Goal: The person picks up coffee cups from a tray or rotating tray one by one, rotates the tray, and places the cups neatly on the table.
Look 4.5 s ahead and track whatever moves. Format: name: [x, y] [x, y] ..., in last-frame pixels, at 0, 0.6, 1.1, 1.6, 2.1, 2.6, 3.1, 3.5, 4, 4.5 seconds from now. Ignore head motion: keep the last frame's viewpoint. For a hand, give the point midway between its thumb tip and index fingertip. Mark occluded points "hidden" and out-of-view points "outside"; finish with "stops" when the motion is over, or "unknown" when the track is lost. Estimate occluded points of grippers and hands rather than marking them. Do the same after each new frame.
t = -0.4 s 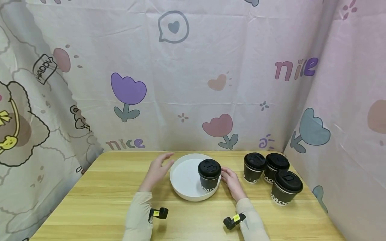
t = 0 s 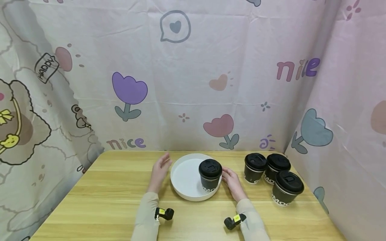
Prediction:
black lidded coffee cup: [210, 175] [210, 175] [210, 175] [210, 175] [210, 175] [209, 175] [209, 175] [209, 175] [210, 173] [215, 169]
left hand: [165, 158] [168, 167] stops
right hand: [217, 171] [217, 171] [217, 171] [219, 166] [219, 155] [202, 163] [199, 169] [199, 169] [200, 167] [206, 163]

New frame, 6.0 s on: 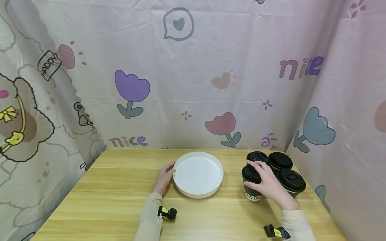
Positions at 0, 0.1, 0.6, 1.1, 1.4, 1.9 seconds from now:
right hand: [243, 173] [245, 174] [247, 176] [248, 178] [250, 177] [252, 176]

